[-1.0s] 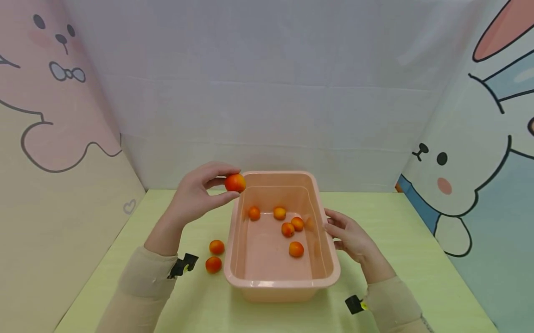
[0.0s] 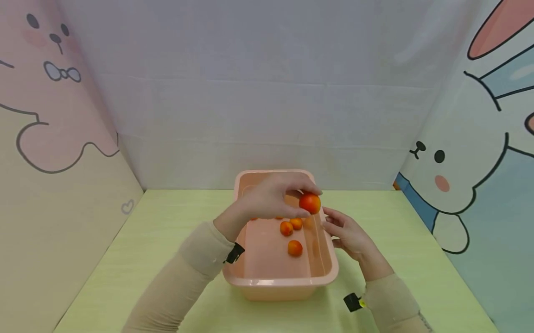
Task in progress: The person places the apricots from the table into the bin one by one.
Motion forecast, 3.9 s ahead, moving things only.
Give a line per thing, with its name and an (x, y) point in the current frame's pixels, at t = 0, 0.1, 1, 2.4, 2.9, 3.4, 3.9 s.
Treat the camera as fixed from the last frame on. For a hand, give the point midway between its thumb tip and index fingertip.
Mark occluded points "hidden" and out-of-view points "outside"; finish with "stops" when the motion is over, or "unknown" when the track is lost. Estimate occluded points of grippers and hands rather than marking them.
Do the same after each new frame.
red-orange apricot: (310, 203) (311, 207) (293, 201) (295, 237) stops
left hand: (313, 206) (314, 210) (297, 202) (299, 212) (300, 187) (285, 167) (258, 157)

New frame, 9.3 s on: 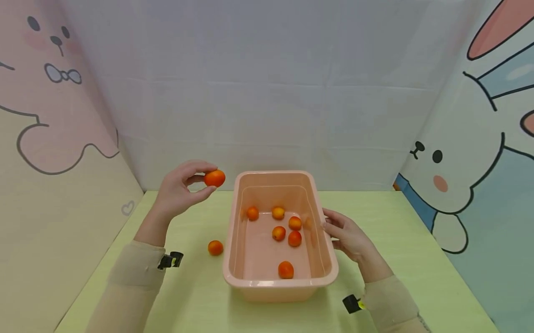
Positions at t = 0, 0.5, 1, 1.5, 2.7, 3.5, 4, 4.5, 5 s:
red-orange apricot: (214, 178) (247, 165) (286, 165) (294, 170) (287, 191) (283, 200) (281, 229) stops
left hand: (213, 181) (247, 167) (285, 166) (295, 169) (288, 191) (285, 200) (289, 191) (293, 174) (288, 157)

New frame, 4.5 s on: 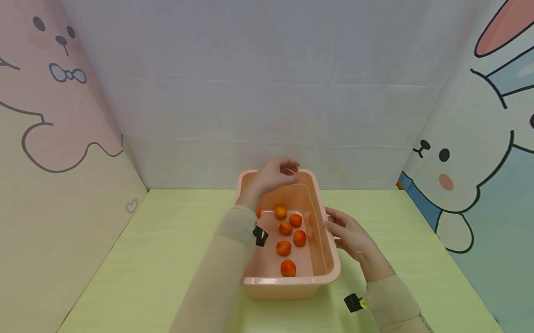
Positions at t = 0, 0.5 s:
left hand: (298, 173) (294, 155)

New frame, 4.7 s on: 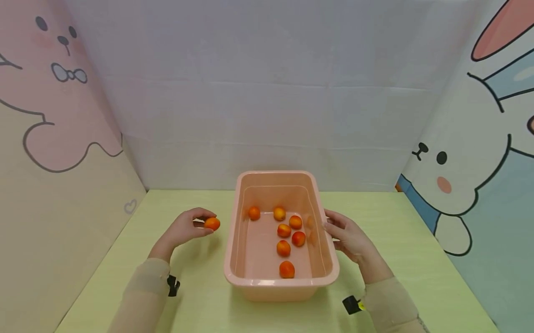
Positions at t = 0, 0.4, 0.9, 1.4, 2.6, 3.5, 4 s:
yellow-orange apricot: (212, 224) (214, 199) (243, 181) (268, 161) (290, 186) (287, 200) (285, 223)
left hand: (213, 224) (215, 201) (242, 182) (270, 163) (291, 186) (287, 200) (290, 186)

